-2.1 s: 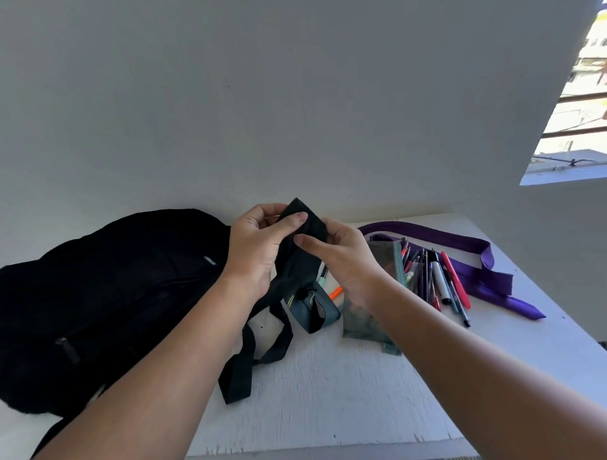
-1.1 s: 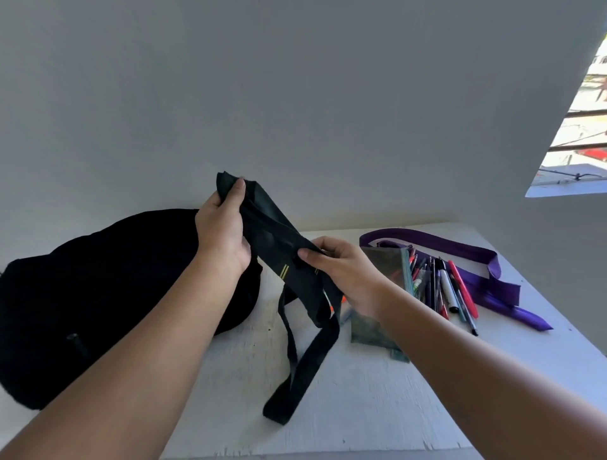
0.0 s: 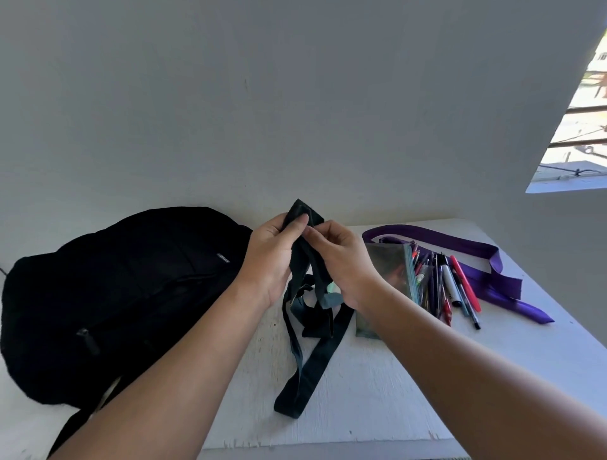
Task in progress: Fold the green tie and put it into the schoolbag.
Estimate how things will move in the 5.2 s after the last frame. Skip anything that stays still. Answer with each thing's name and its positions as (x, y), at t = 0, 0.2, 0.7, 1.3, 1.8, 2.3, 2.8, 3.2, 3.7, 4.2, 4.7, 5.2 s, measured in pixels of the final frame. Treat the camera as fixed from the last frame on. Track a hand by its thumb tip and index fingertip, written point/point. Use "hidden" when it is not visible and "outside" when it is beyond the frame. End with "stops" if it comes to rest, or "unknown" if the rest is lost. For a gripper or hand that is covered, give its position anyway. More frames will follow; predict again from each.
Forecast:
dark green tie: (305, 266) (307, 268) (326, 282) (301, 249) (288, 229) (265, 317) (276, 312) (289, 302) (295, 303) (283, 288) (301, 302) (325, 272)
left hand: (303, 217)/(312, 222) (298, 206)/(309, 207) (325, 231)/(341, 237) (299, 202)/(291, 216) (243, 206)/(243, 215) (236, 208)/(238, 204) (319, 248)/(323, 238) (313, 230)/(331, 234) (324, 237)/(335, 227) (273, 236)/(285, 232) (294, 233)/(312, 198) (296, 225)/(316, 188)
right hand: (305, 227)/(306, 240) (301, 233)/(321, 225) (315, 246)/(314, 247) (322, 247)/(326, 244) (343, 254)/(334, 242) (368, 310)/(356, 269) (324, 217)/(320, 218) (324, 224)/(325, 226) (332, 222)/(328, 220) (342, 216)/(336, 210) (321, 229)/(313, 228) (316, 229)/(316, 228)

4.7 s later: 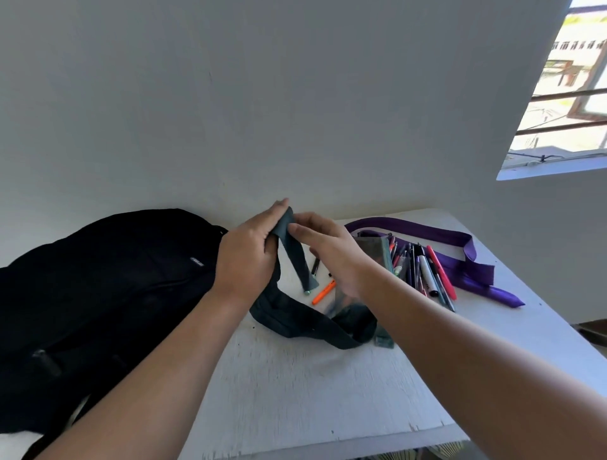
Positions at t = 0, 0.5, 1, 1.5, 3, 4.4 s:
dark green tie: (277, 304) (299, 272) (284, 254) (294, 259) (297, 245) (292, 238)
left hand: (266, 233)/(282, 196) (267, 225)/(285, 186) (241, 206)/(237, 183) (279, 217)/(278, 181) (278, 204)/(281, 177) (303, 259)/(310, 255)
right hand: (293, 227)/(286, 227) (288, 228)/(288, 227) (289, 247)/(285, 239) (290, 217)/(289, 214) (288, 200)/(293, 215) (304, 167)/(303, 175)

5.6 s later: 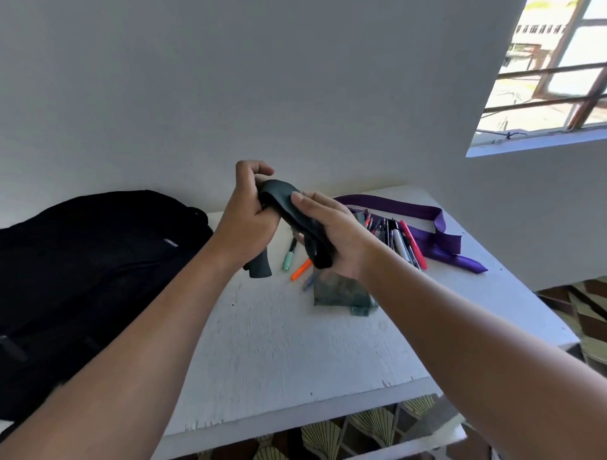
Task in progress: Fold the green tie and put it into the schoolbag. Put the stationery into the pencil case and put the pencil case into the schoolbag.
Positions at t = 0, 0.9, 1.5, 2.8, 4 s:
dark green tie: (296, 216) (278, 228) (227, 249) (53, 273) hidden
black schoolbag: (85, 285) (85, 285) (85, 285) (81, 282) (61, 288)
left hand: (275, 202)/(269, 174) (260, 207)/(277, 189) (172, 230)/(168, 198) (18, 220)/(19, 226) (215, 214)/(217, 216)
right hand: (294, 200)/(291, 206) (275, 220)/(275, 217) (218, 235)/(218, 229) (81, 244)/(93, 253) (235, 232)/(225, 231)

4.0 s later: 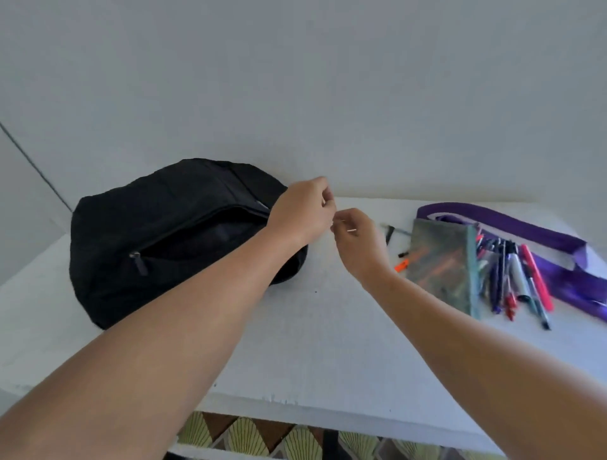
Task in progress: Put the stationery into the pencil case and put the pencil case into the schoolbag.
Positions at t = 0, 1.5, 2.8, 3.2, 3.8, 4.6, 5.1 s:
translucent mesh pencil case: (443, 266) (341, 267) (350, 250) (342, 250) (356, 252) stops
black marker with mint cap: (389, 235) (389, 235) (387, 218) hidden hidden hidden hidden
bunch of black and clear pens: hidden (425, 238) (425, 238) (425, 238) (425, 238) (424, 245) (413, 209)
left hand: (329, 200)/(330, 202) (368, 260)/(344, 255) (342, 244)/(339, 246) (343, 225)/(342, 242) (367, 242)/(349, 228) (365, 234)/(346, 235) (364, 232)/(346, 242)
right hand: (341, 221)/(331, 218) (375, 257)/(363, 259) (395, 206)/(417, 199) (353, 239)/(363, 237) (447, 238)/(432, 228) (442, 248)/(429, 237) (412, 219)/(418, 215)

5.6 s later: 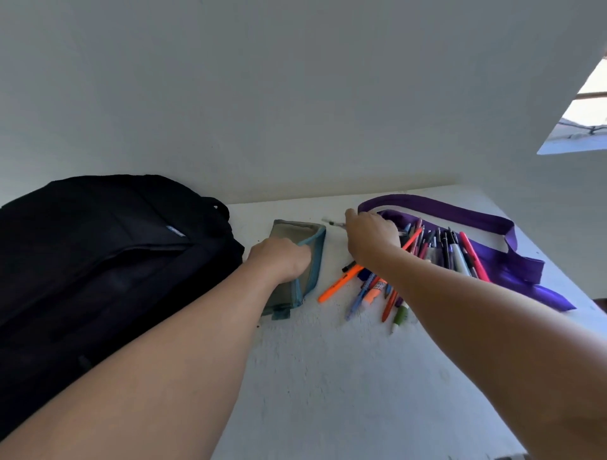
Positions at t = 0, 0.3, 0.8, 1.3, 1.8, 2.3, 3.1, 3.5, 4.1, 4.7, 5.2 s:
translucent mesh pencil case: (292, 266) (293, 265) (294, 266) (296, 268) (302, 266) (301, 266) (297, 269) (299, 266) (316, 265) stops
black marker with mint cap: hidden hidden (296, 262) (296, 265) (296, 267) (297, 268) (296, 270) (295, 268) (327, 269) stops
bunch of black and clear pens: (345, 225) (356, 170) (385, 191) (305, 260) (312, 275) (312, 276) (306, 279) (312, 275) (338, 276) stops
orange pen paired with black pen: (340, 283) (340, 283) (340, 283) (340, 283) (340, 283) (340, 283) (340, 289) (367, 223) (343, 268) hidden hidden
small dark sharpener: hidden hidden hidden hidden hidden hidden hidden hidden hidden (389, 232) (345, 238)
left hand: (298, 244)/(283, 250) (294, 245)/(284, 253) (292, 243)/(283, 258) (304, 235)/(284, 245) (307, 235)/(286, 239) (307, 240)/(286, 241) (303, 245)/(282, 246) (308, 234)/(294, 240) (329, 231)/(304, 241) (331, 236)/(308, 241) (330, 233)/(314, 245)
right hand: (364, 234)/(355, 221) (357, 179)/(360, 180) (380, 196)/(380, 195) (309, 264)/(309, 273) (357, 254)/(340, 253) (373, 254)/(338, 243) (331, 282)/(320, 275) (373, 198)/(375, 184) (351, 227)/(352, 223) (391, 230)/(397, 232) (348, 221)/(357, 224)

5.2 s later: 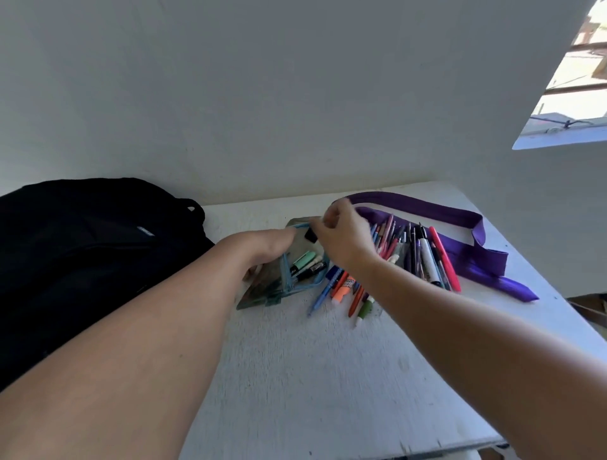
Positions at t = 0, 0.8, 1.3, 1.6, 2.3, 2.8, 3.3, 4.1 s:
coral highlighter: (343, 288) (343, 287) (326, 232) (280, 274) (280, 280) (283, 276) (282, 279) hidden
red pen: (375, 238) (375, 238) (375, 238) (375, 238) (344, 281) (318, 283) (313, 298) (309, 262)
blue pen: (324, 291) (324, 291) (324, 291) (324, 291) (324, 291) (324, 291) (315, 279) (303, 264)
left hand: (296, 230)/(285, 243) (294, 242)/(275, 244) (292, 239)/(274, 245) (285, 235)/(280, 275) (288, 244)/(270, 294) (288, 247)/(272, 294) (288, 248)/(270, 294) (284, 241)/(279, 271)
right hand: (313, 217)/(324, 221) (342, 303)/(329, 293) (339, 204)/(349, 191) (299, 250)/(299, 251) (346, 284)/(331, 276) (325, 277)/(313, 276) (317, 292)/(305, 289) (314, 249)/(324, 243)

